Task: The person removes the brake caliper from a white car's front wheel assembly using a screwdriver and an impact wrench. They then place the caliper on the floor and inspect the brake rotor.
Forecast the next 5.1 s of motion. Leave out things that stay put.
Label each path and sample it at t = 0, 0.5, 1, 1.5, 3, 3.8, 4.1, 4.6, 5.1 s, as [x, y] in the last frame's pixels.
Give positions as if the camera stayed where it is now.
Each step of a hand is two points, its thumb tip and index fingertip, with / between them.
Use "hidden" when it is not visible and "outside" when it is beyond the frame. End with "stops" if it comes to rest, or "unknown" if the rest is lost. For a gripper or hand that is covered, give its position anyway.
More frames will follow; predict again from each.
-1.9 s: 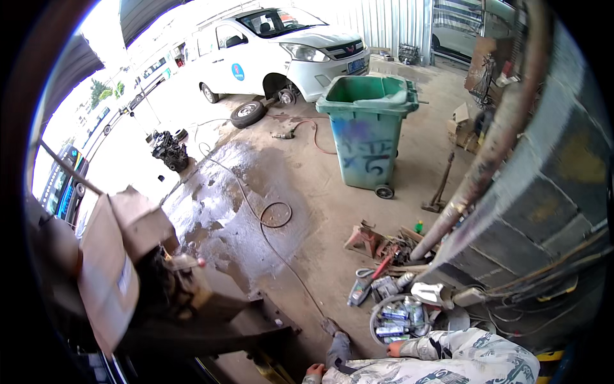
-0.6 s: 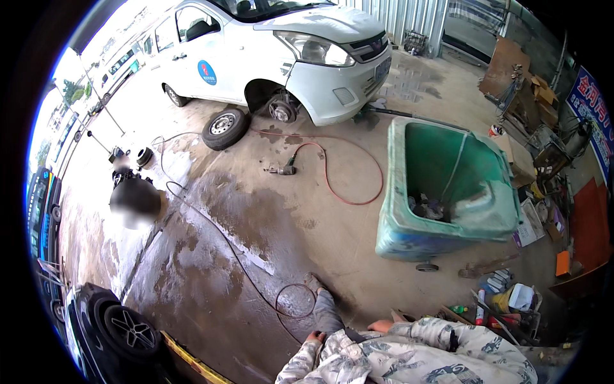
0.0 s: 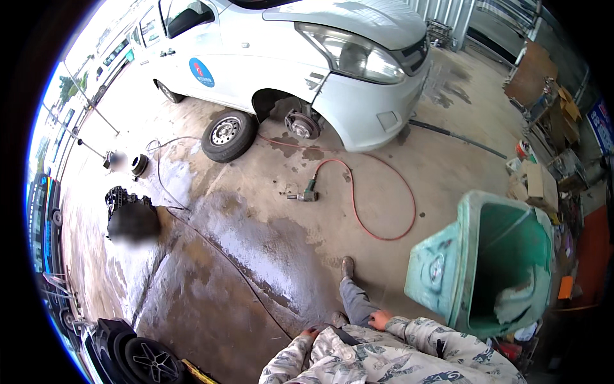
left hand: [320, 329]/[315, 329] [306, 263]/[294, 267] [306, 251]/[286, 250] [305, 232]/[285, 234] stops
right hand: [366, 323]/[370, 319] [352, 248]/[355, 242] [328, 243]/[342, 225] [329, 226]/[339, 210] [327, 219]/[337, 206] stops

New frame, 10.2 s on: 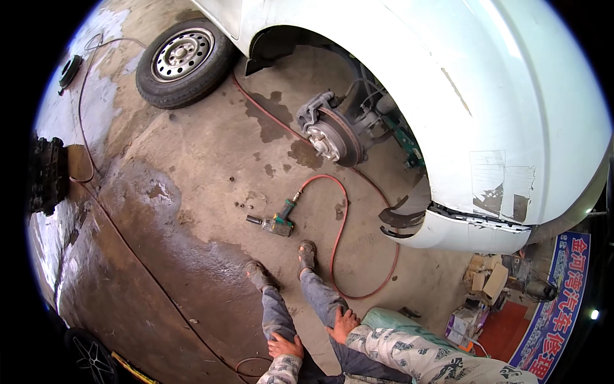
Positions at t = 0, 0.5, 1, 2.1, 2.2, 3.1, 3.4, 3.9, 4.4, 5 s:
left hand: [297, 339]/[270, 334] [297, 341]/[270, 335] [280, 336]/[258, 328] [355, 321]/[340, 319] [381, 320]/[365, 317] [454, 278]/[436, 278] [440, 254]/[425, 250] [472, 249]/[466, 244] [493, 257]/[489, 253] [503, 256]/[500, 253]
right hand: [328, 328]/[341, 306] [328, 329]/[341, 308] [329, 342]/[335, 326] [425, 307]/[422, 306] [443, 295]/[439, 294] [477, 308]/[466, 309] [484, 298]/[475, 300] [502, 290]/[496, 292] [506, 292]/[502, 294] [505, 291]/[503, 292]

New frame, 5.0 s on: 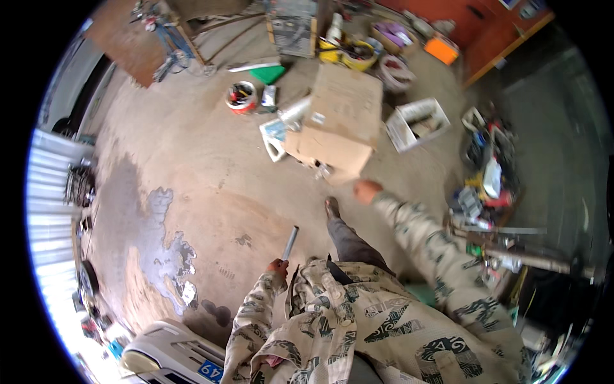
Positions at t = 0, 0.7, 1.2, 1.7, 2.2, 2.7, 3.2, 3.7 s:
black-handled screwdriver: hidden hidden hidden [244, 94] [229, 103] [203, 133] [199, 151] [198, 213]
left hand: [288, 262]/[286, 267] [252, 220]/[250, 229] [229, 196]/[220, 208] [229, 195]/[220, 209] [219, 155]/[223, 164] [197, 151]/[204, 154] [218, 161]/[225, 165] [312, 149]/[316, 146]
right hand: [354, 194]/[357, 193] [293, 146]/[298, 145] [225, 108]/[230, 107] [246, 96]/[251, 95] [230, 108]/[233, 112] [196, 135]/[200, 135] [189, 142]/[186, 147] [198, 199]/[195, 196]

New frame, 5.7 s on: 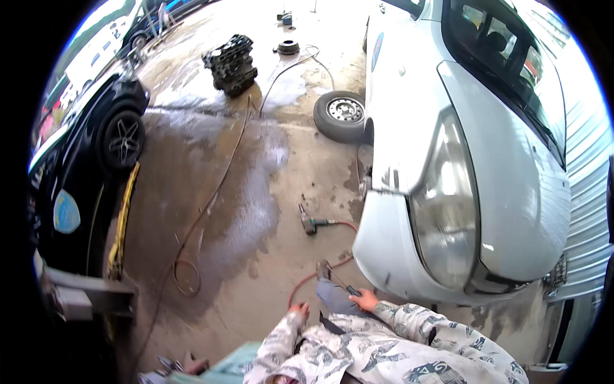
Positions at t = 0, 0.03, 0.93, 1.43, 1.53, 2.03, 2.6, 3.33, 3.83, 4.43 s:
black-handled screwdriver: [347, 287] [344, 285] [343, 217] [354, 204] [357, 208] [383, 223] [387, 223] [392, 220] [397, 223] [380, 227]
left hand: [309, 308]/[308, 310] [298, 307]/[297, 309] [262, 135]/[259, 142] [316, 149]/[312, 154] [337, 149]/[334, 154] [386, 168]/[386, 177] [396, 170]/[396, 177] [393, 161]/[394, 170] [385, 160]/[389, 169] [382, 171]/[384, 178]
right hand: [350, 297]/[356, 298] [345, 289]/[350, 291] [334, 215]/[333, 220] [347, 198]/[346, 201] [350, 203]/[348, 205] [377, 218]/[374, 220] [387, 214]/[385, 216] [388, 210]/[386, 214] [393, 214]/[391, 216] [379, 220]/[379, 224]

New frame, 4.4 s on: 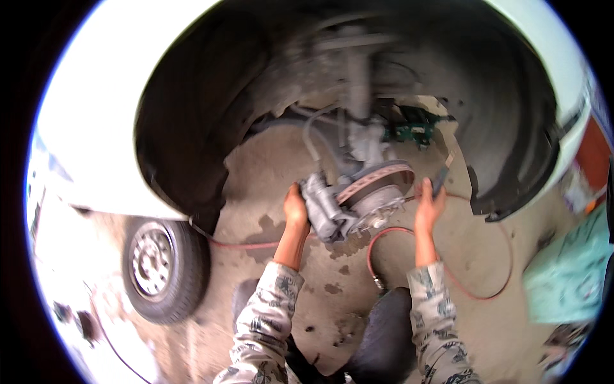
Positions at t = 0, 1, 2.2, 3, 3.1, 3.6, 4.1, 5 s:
black-handled screwdriver: [442, 175] [268, 204] [261, 209] [251, 253] [260, 287] [239, 210] [254, 205] [255, 255]
brake rotor and caliper assembly: [357, 200] [328, 207] [329, 209] [327, 209] [330, 207] [329, 207] [325, 208] [336, 206]
left hand: [293, 183]/[306, 182] [319, 171]/[343, 175] [316, 170]/[340, 174] [314, 175]/[340, 183] [316, 175]/[343, 184] [317, 176]/[343, 179] [318, 177]/[342, 178] [320, 179]/[344, 187]
right hand: [428, 179]/[429, 180] [244, 177]/[260, 174] [243, 184]/[250, 184] [249, 250]/[254, 252] [258, 285]/[261, 285] [214, 179]/[221, 183] [237, 187]/[243, 188] [252, 264]/[251, 252]

